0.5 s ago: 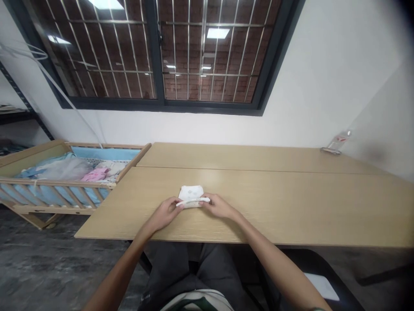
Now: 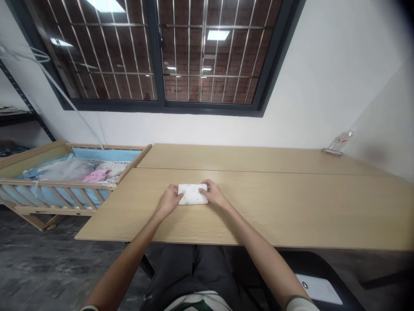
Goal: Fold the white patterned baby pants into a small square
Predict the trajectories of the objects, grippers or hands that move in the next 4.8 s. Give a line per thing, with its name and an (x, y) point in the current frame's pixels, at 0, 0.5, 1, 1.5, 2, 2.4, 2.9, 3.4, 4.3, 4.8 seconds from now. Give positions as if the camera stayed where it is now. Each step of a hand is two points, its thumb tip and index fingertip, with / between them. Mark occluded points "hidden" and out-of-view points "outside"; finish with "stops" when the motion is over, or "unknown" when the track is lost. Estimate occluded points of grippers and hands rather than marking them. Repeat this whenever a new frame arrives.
white patterned baby pants: (192, 194) (192, 195) (192, 194) (194, 195) (194, 188) (193, 197) (193, 200) (193, 196) (191, 200) (117, 284)
left hand: (183, 192)/(180, 187) (188, 191)/(182, 179) (196, 202)/(189, 188) (193, 205)/(191, 190) (185, 192)/(186, 190) (186, 202)/(183, 196) (199, 214)/(190, 201) (205, 223)/(197, 211) (186, 201)/(182, 205) (108, 280)/(92, 290)
right hand: (201, 189)/(201, 184) (200, 188)/(197, 183) (197, 198)/(194, 187) (203, 204)/(197, 190) (203, 186)/(201, 181) (196, 185)/(197, 177) (191, 188)/(188, 180) (188, 204)/(181, 196) (195, 195)/(196, 192) (128, 283)/(137, 269)

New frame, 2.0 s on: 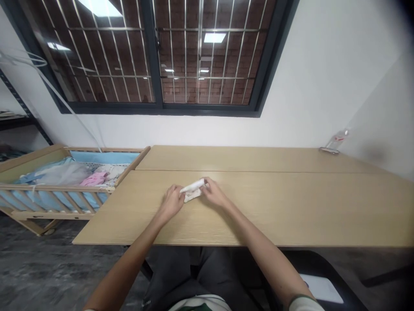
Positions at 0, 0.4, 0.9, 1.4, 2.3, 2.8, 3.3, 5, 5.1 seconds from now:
white patterned baby pants: (192, 189) (191, 198) (191, 201) (191, 197) (190, 201) (115, 288) (124, 290) (95, 270) (112, 256)
left hand: (183, 193)/(185, 191) (185, 203)/(181, 197) (197, 216)/(189, 202) (204, 224)/(196, 212) (185, 203)/(181, 207) (106, 285)/(90, 295) (119, 293)/(117, 291) unknown
right hand: (202, 187)/(199, 181) (195, 186)/(195, 178) (189, 189)/(186, 181) (186, 206)/(179, 198) (194, 196)/(194, 193) (127, 288)/(135, 272) (130, 277)/(138, 268) (145, 247)/(135, 242) (164, 229)/(156, 223)

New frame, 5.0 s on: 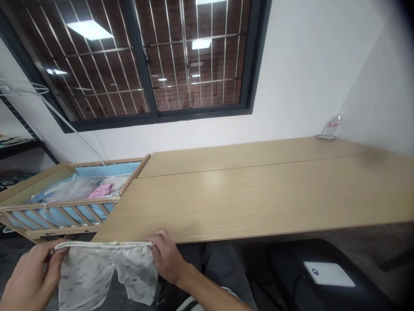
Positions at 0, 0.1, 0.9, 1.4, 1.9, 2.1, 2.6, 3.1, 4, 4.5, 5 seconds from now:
white patterned baby pants: (109, 270) (122, 254) (198, 203) (197, 202) (195, 197) (195, 199) (193, 197) (186, 211) (183, 201) (185, 213) (193, 210)
right hand: (152, 246)/(143, 242) (168, 227)/(159, 222) (216, 181)/(211, 180) (212, 183)/(206, 180) (209, 174)/(210, 172) (210, 176)/(211, 172) (200, 166)/(202, 164) (182, 174)/(182, 171) (169, 235)/(156, 224) (178, 193)/(175, 186) (185, 181)/(181, 176)

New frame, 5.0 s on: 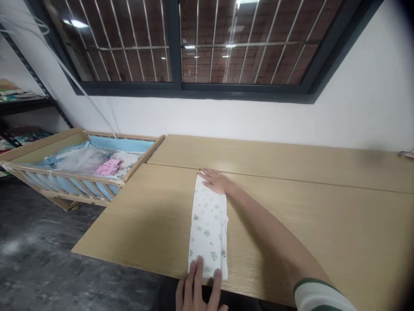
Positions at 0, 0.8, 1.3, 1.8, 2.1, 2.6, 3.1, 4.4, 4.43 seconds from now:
white patterned baby pants: (209, 226) (216, 232) (223, 221) (218, 208) (220, 198) (219, 198) (217, 203) (219, 196) (219, 196)
left hand: (228, 295)/(220, 267) (200, 291)/(214, 289) (204, 246)/(207, 242) (209, 184)/(208, 180) (237, 226)/(228, 203) (248, 253)/(230, 224) (234, 244)/(228, 218) (210, 193)/(209, 193) (210, 192)/(209, 192)
right hand: (203, 182)/(198, 173) (230, 308)/(219, 283) (241, 242)/(237, 239) (225, 186)/(227, 182) (228, 184)/(226, 175) (208, 210)/(199, 200) (219, 190)/(216, 179) (230, 209)/(225, 197) (229, 204)/(225, 197)

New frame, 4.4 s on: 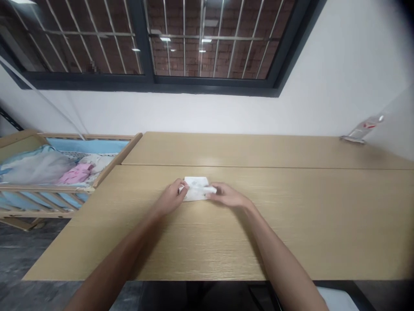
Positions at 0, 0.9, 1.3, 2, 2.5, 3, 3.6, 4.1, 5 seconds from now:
left hand: (188, 187)/(187, 187) (195, 191)/(194, 177) (199, 198)/(192, 180) (192, 194)/(194, 184) (191, 182)/(191, 185) (194, 199)/(193, 190) (216, 225)/(211, 206) (210, 214)/(208, 200) (194, 195)/(191, 199)
right hand: (206, 196)/(203, 189) (200, 189)/(198, 175) (200, 190)/(201, 176) (209, 190)/(202, 176) (206, 181)/(209, 170) (207, 181)/(211, 174) (195, 200)/(186, 192) (204, 183)/(203, 172) (207, 182)/(208, 177)

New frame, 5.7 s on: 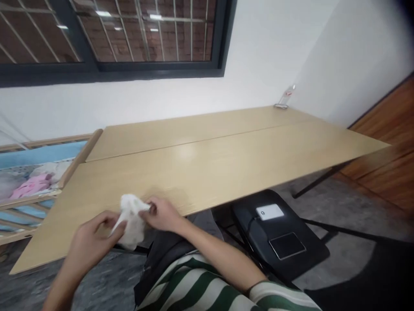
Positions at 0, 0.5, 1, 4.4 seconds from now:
white patterned baby pants: (131, 219) (82, 310) (101, 295) (107, 270)
right hand: (139, 215)/(144, 211) (87, 308)/(106, 283) (100, 280)/(106, 277) (202, 216)/(201, 216)

